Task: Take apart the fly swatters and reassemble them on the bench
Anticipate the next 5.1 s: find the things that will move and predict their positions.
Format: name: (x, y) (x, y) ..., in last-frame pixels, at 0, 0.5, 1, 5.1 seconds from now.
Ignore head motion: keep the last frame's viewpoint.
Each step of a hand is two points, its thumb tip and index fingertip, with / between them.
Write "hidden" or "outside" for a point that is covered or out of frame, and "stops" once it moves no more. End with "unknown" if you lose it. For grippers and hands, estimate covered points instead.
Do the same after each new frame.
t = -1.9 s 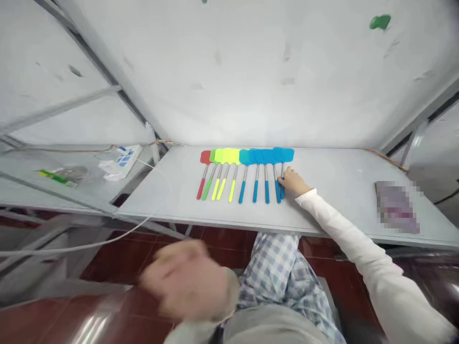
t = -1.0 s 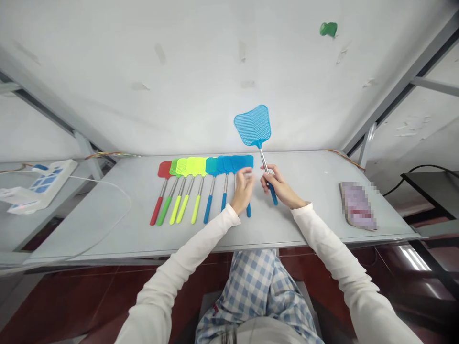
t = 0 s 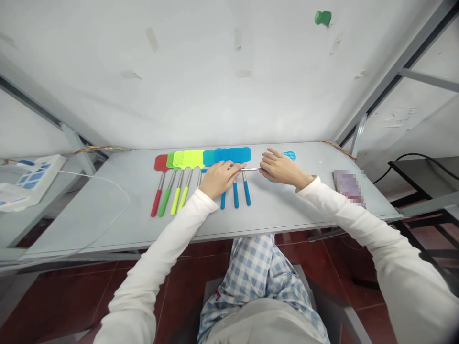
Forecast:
blue telescopic fly swatter: (251, 169) (253, 161) (259, 157) (274, 159)
left hand: (240, 173)/(244, 166) (250, 164)/(245, 164) (234, 161)/(230, 164) unknown
right hand: (260, 171)/(261, 171) (261, 161)/(257, 162) (278, 156)/(272, 155) (294, 158)/(290, 156)

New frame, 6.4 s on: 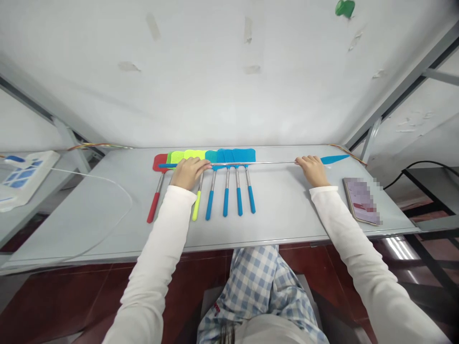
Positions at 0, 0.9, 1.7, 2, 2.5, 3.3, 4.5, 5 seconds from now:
blue telescopic fly swatter: (258, 163) (255, 172) (256, 160) (263, 168) (262, 173) (258, 180) (260, 156) (260, 164)
left hand: (213, 168)/(211, 166) (231, 174)/(230, 169) (225, 170)/(224, 162) (231, 174)/(231, 170) (243, 177)/(243, 173) (259, 182)/(255, 178) (230, 164)/(229, 164) (241, 167)/(241, 162)
right hand: (295, 163)/(295, 164) (272, 175)/(270, 172) (287, 156)/(288, 156) (291, 164)/(295, 164) (283, 170)/(288, 171) (259, 175)/(263, 178) (287, 156)/(282, 154) (269, 165)/(269, 165)

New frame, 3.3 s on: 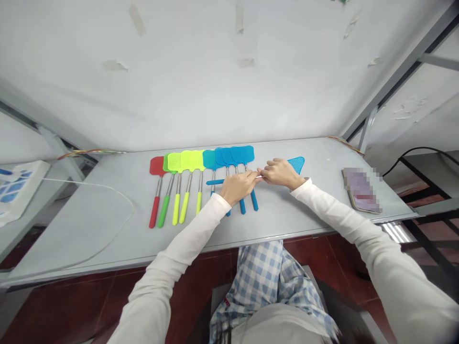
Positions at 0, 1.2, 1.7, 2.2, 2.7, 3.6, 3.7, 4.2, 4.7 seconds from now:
blue telescopic fly swatter: (258, 176) (259, 152) (259, 160) (270, 157) (262, 148) (263, 158) (263, 161) (262, 169) (258, 165)
left hand: (259, 178)/(254, 175) (228, 161)/(228, 162) (240, 164)/(240, 159) (222, 168)/(213, 170) (188, 164)/(184, 167) (220, 169)/(205, 171) (227, 171)/(211, 171) (251, 174)/(235, 171) (247, 172)/(235, 170)
right hand: (259, 171)/(263, 174) (286, 150)/(280, 148) (269, 161)/(268, 161) (299, 150)/(300, 153) (317, 137)/(320, 142) (292, 158)/(297, 157) (284, 162)/(291, 159) (258, 172)/(265, 166) (274, 158)/(268, 158)

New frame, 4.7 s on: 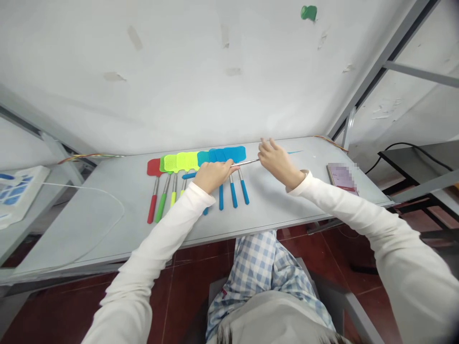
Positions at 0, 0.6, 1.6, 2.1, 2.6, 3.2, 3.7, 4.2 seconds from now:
blue telescopic fly swatter: (248, 162) (248, 163) (247, 156) (254, 159) (266, 165) (270, 166) (287, 166) (283, 168)
blue telescopic fly swatter: (240, 173) (240, 173) (240, 173) (240, 173) (239, 167) (229, 170) (212, 170) (207, 175)
bunch of colorful fly swatters: (194, 170) (194, 170) (194, 170) (194, 170) (197, 180) (192, 180) (186, 180) (182, 181)
left hand: (238, 169)/(227, 168) (235, 170)/(230, 168) (247, 158)/(256, 169) (256, 164)/(262, 166) (248, 180)/(250, 172) (237, 181)/(242, 172) (216, 185)/(223, 175) (210, 185)/(202, 176)
right hand: (262, 155)/(257, 156) (269, 158)/(271, 162) (260, 166)/(261, 170) (257, 181)/(258, 185) (275, 177)/(271, 181) (280, 176)/(280, 175) (291, 179)/(293, 177) (332, 183)/(366, 170)

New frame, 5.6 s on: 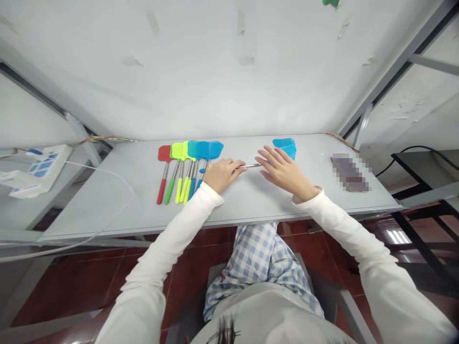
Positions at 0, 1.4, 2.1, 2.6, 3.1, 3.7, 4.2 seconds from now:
blue telescopic fly swatter: (251, 166) (258, 162) (251, 154) (252, 147) (251, 157) (257, 161) (257, 160)
left hand: (245, 169)/(240, 167) (248, 168)/(246, 163) (193, 161)/(188, 163) (202, 158)/(200, 156) (248, 160)/(242, 158) (252, 164)/(245, 163) (256, 165)/(251, 163)
right hand: (266, 170)/(258, 162) (258, 163)/(262, 160) (299, 149)/(303, 151) (297, 142)/(295, 144) (257, 160)/(261, 159) (265, 164)/(270, 161) (262, 158)/(265, 161)

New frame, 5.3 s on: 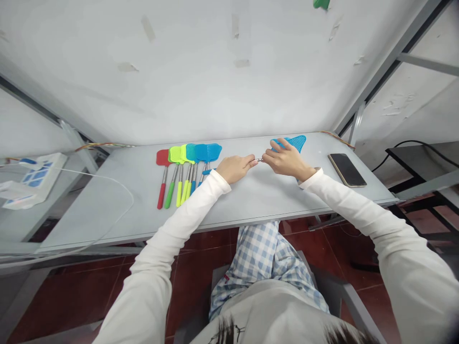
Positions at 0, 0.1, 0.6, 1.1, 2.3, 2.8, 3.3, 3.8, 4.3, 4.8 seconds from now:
blue telescopic fly swatter: (258, 160) (259, 160) (259, 156) (264, 160) (261, 153) (262, 152) (262, 163) (263, 162) (262, 171) (247, 155)
left hand: (257, 162)/(252, 164) (256, 162)/(252, 164) (237, 161)/(232, 168) (246, 164)/(241, 162) (200, 163)/(195, 163) (213, 162)/(205, 164) (256, 167)/(246, 167) (250, 169)/(239, 168) (259, 175)/(249, 175) (251, 162)/(255, 167)
right hand: (267, 159)/(264, 161) (267, 159)/(265, 161) (289, 153)/(290, 154) (272, 163)/(276, 159) (311, 149)/(313, 150) (306, 148)/(307, 148) (265, 164)/(269, 163) (278, 161)/(284, 162) (266, 167)/(274, 169) (257, 177)/(259, 177)

